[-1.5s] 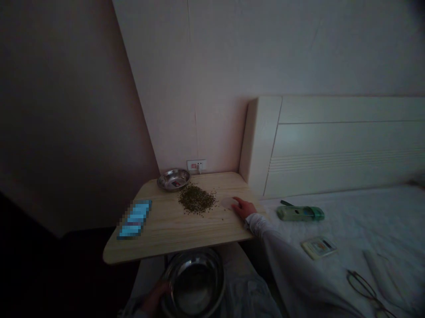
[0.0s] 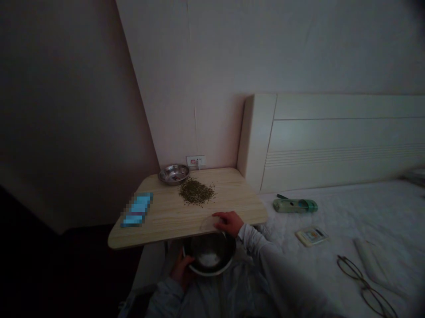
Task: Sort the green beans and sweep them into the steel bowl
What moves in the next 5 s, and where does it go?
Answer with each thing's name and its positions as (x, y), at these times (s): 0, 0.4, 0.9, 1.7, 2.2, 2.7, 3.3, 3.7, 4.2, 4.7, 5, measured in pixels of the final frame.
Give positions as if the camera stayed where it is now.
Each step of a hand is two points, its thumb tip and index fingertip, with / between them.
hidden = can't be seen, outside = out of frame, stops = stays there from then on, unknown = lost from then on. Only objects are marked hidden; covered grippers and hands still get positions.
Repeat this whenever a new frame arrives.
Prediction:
clear plastic scraper: (209, 223) (221, 192) (224, 190) (219, 194) (220, 193) (218, 196) (217, 199) (217, 200) (215, 202) (214, 203) (213, 206)
right hand: (215, 224)/(212, 217) (230, 194)/(225, 190) (230, 191)/(229, 187) (228, 195)/(223, 191) (227, 194)/(224, 190) (225, 196)/(222, 193) (225, 199)/(221, 195) (225, 200)/(222, 196) (223, 202)/(220, 198) (223, 203)/(219, 199) (222, 205)/(218, 202)

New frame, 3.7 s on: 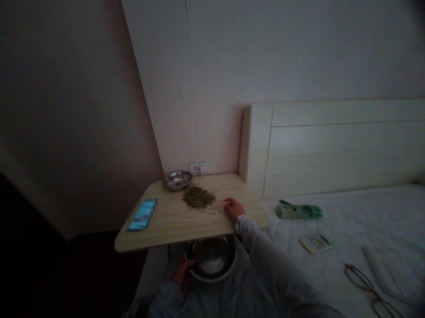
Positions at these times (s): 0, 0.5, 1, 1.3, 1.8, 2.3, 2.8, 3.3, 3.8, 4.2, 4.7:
clear plastic scraper: (218, 206) (217, 208) (216, 209) (215, 212) (212, 213) (209, 213) (208, 217) (208, 219) (208, 220) (207, 223) (207, 224)
small batch of green beans: (214, 213) (213, 214) (213, 215) (214, 219) (210, 222) (209, 222) (209, 225) (209, 228) (208, 228) (207, 231) (208, 233)
right hand: (227, 206)/(224, 202) (225, 208)/(221, 204) (224, 209)/(221, 205) (223, 211)/(220, 208) (220, 212)/(217, 208) (217, 212)/(214, 209) (217, 216)/(212, 212) (217, 218)/(212, 214) (216, 218)/(212, 215) (215, 221)/(212, 217) (214, 221)/(211, 218)

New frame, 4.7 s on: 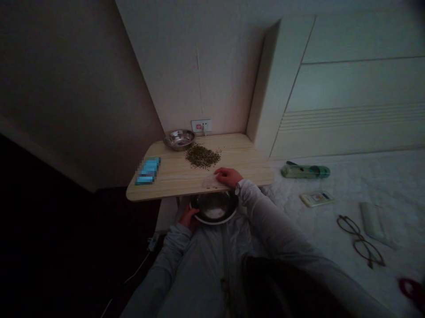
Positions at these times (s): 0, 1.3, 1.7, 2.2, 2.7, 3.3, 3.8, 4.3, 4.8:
clear plastic scraper: (210, 180) (209, 183) (210, 183) (210, 183) (210, 183) (210, 184) (213, 182) (227, 158) (224, 161)
right hand: (217, 178)/(214, 176) (216, 179)/(213, 176) (216, 179)/(213, 176) (216, 179)/(212, 176) (216, 178)/(213, 176) (216, 178)/(213, 176) (218, 177)/(215, 176) (232, 157)/(231, 155) (230, 159)/(228, 155)

